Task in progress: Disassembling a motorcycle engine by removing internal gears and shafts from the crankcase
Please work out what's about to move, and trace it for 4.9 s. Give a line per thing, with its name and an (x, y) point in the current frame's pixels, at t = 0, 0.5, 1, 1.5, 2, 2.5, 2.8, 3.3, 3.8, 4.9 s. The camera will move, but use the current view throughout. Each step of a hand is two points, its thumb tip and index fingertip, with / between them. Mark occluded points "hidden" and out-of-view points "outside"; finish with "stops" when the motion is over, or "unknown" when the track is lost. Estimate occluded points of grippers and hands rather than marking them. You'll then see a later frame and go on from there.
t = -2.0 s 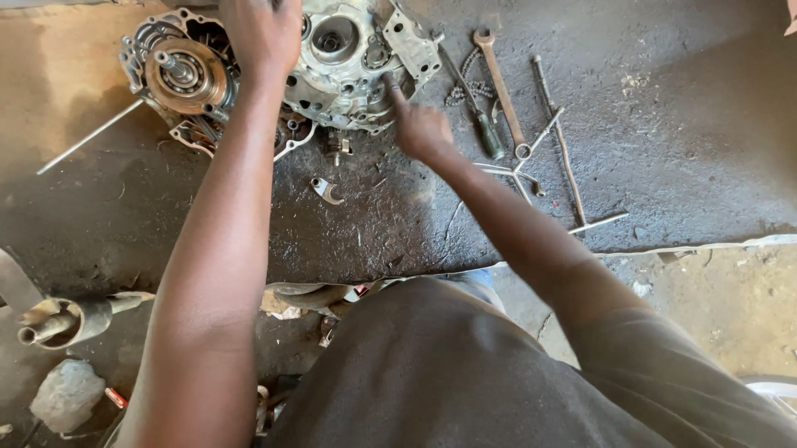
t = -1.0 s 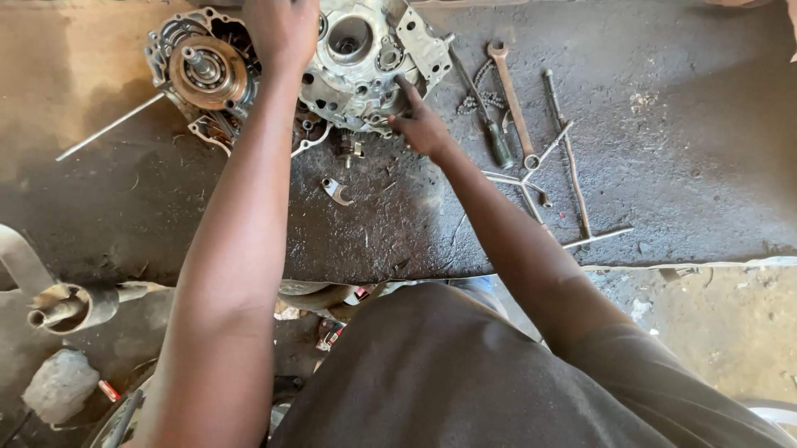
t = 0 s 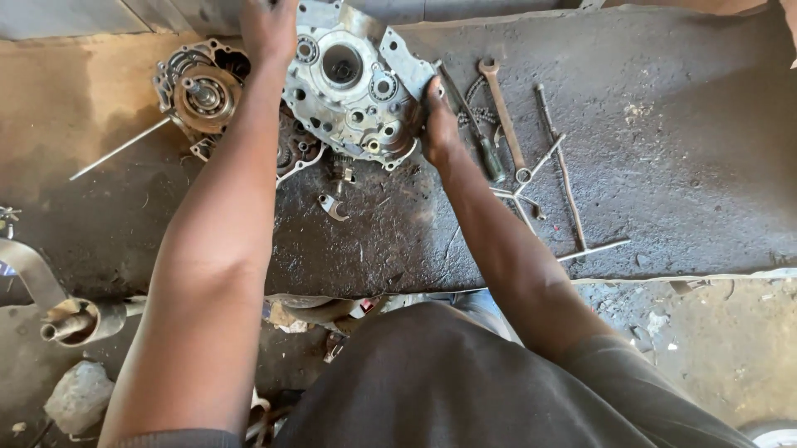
silver crankcase half: (355, 85) (377, 37) (363, 14) (361, 28) stops
left hand: outside/(284, 32) outside/(292, 16) outside/(285, 7) outside (298, 227)/(300, 223) (242, 287)/(249, 277) (252, 240)/(242, 229) (292, 166)/(230, 121) (257, 146)/(236, 121) (282, 175)/(226, 139)
right hand: (433, 89)/(417, 96) outside outside (426, 3)/outside (396, 66)/(406, 55) (331, 139)/(323, 110) (324, 106)/(318, 70) (268, 168)/(270, 122) (268, 160)/(273, 142) (269, 160)/(268, 125)

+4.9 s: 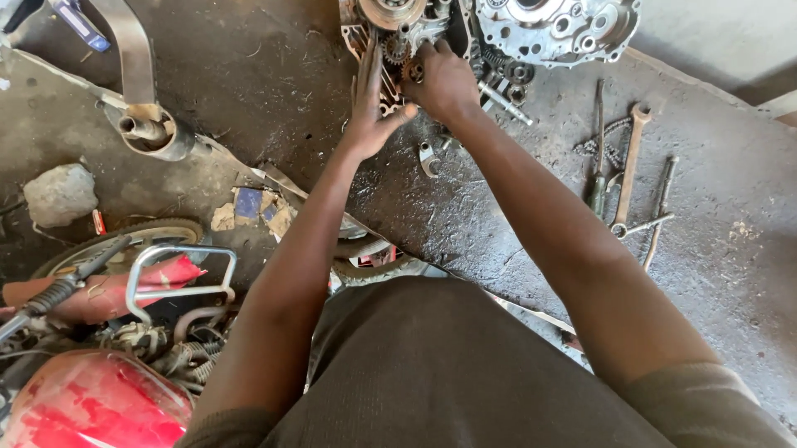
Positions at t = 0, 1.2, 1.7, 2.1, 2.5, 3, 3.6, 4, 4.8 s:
small steel gear: (415, 72) (412, 74) (409, 76) (418, 67) (484, 69) (521, 85) (542, 91) (581, 100) (567, 72)
left hand: (412, 112)/(377, 47) (432, 107)/(382, 51) (427, 111)/(382, 52) (434, 108)/(384, 53) (417, 88)/(389, 51) (502, 84)/(502, 67) (514, 86)/(521, 64) (557, 115)/(566, 94) (435, 127)/(442, 112)
right hand: (404, 90)/(422, 57) (405, 92)/(437, 81) (407, 92)/(425, 54) (411, 91)/(424, 50) (502, 75)/(480, 54) (534, 89)/(529, 60) (538, 108)/(548, 66) (558, 116)/(566, 75) (569, 69)/(573, 61)

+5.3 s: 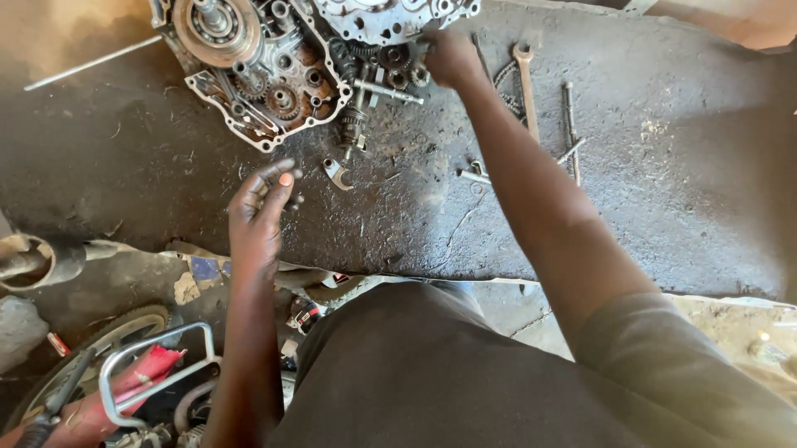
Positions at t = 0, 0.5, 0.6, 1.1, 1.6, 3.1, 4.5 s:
left hand: (289, 180)/(292, 162) (283, 105)/(229, 75) (283, 112)/(222, 75) (255, 106)/(241, 76) (269, 98)/(239, 77) (262, 85)/(244, 69) (244, 85)/(240, 74)
right hand: (426, 57)/(417, 45) (306, 64)/(292, 38) (291, 89)/(273, 51) (282, 122)/(284, 83) (277, 123)/(282, 71) (279, 121)/(282, 70) (322, 88)/(284, 86)

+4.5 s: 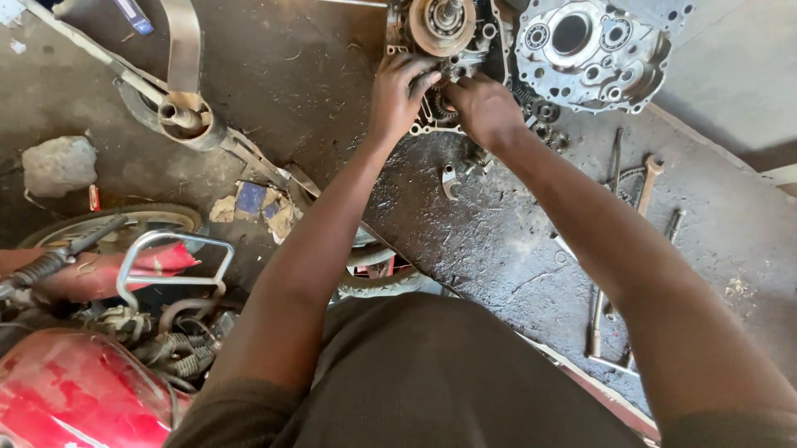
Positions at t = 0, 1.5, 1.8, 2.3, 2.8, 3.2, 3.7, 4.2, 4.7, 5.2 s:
left hand: (437, 72)/(435, 62) (435, 76)/(430, 59) (436, 75)/(431, 60) (433, 77)/(430, 61) (432, 78)/(429, 59) (435, 77)/(430, 60) (435, 76)/(430, 61) (434, 76)/(430, 63) (430, 80)/(430, 55) (449, 138)/(408, 63)
right hand: (490, 106)/(457, 89) (451, 99)/(463, 107) (466, 112)/(456, 104) (472, 111)/(456, 101) (465, 110)/(465, 104) (459, 113)/(465, 120) (473, 113)/(472, 115) (484, 113)/(464, 103) (441, 104)/(484, 120) (472, 74)/(470, 81)

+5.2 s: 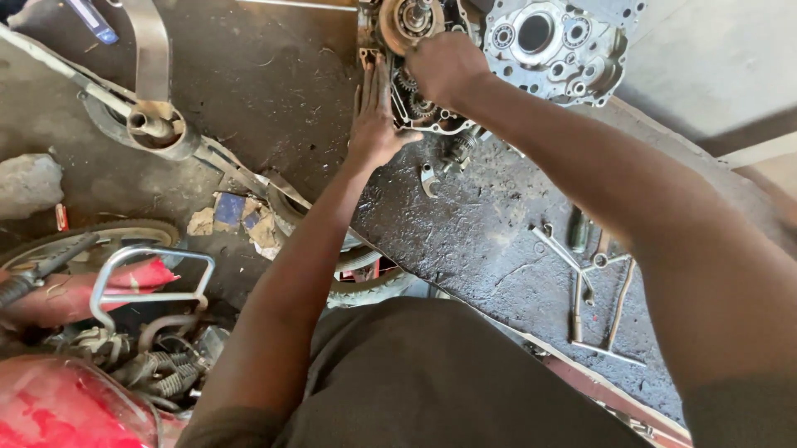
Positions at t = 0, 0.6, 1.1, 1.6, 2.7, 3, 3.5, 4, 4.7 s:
right hand: (443, 72)/(442, 79) (441, 71)/(429, 70) (419, 64)/(421, 73) (428, 69)/(406, 51) (436, 109)/(442, 118) (436, 100)/(433, 114) (420, 102)/(440, 121) (416, 126)/(438, 89) (430, 113)/(432, 86)

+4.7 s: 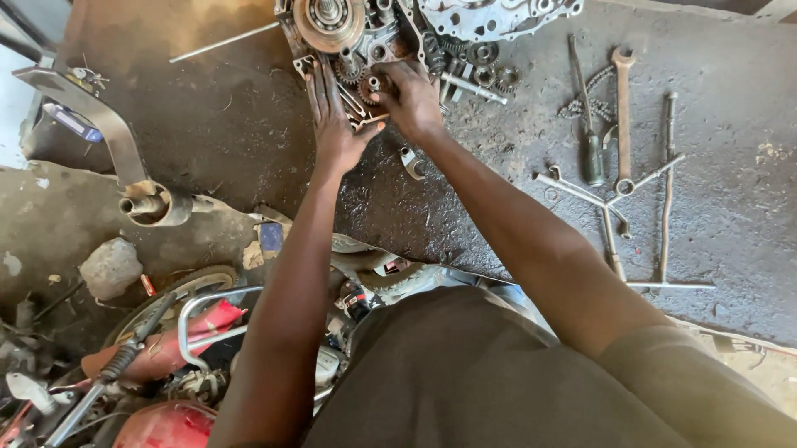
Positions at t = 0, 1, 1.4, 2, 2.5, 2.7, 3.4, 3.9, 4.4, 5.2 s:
transmission shaft with gears: (347, 66) (341, 47) (281, 54) (402, 86) (454, 84) (444, 93) (440, 102) (445, 91) stops
left hand: (390, 122)/(323, 69) (349, 48)/(348, 34) (267, 52)/(251, 36) (362, 68)/(365, 48) (475, 117)/(457, 47) (466, 116)/(441, 56) (425, 100)/(425, 95) (440, 101)/(428, 61) (457, 106)/(442, 47) (466, 123)/(453, 51)
right hand: (384, 95)/(374, 66) (356, 85)/(377, 60) (351, 90)/(375, 52) (430, 127)/(430, 81) (480, 133)/(484, 97) (468, 142)/(482, 96) (466, 135)/(488, 78) (475, 135)/(498, 79) (483, 127)/(501, 75) (506, 84)/(487, 118)

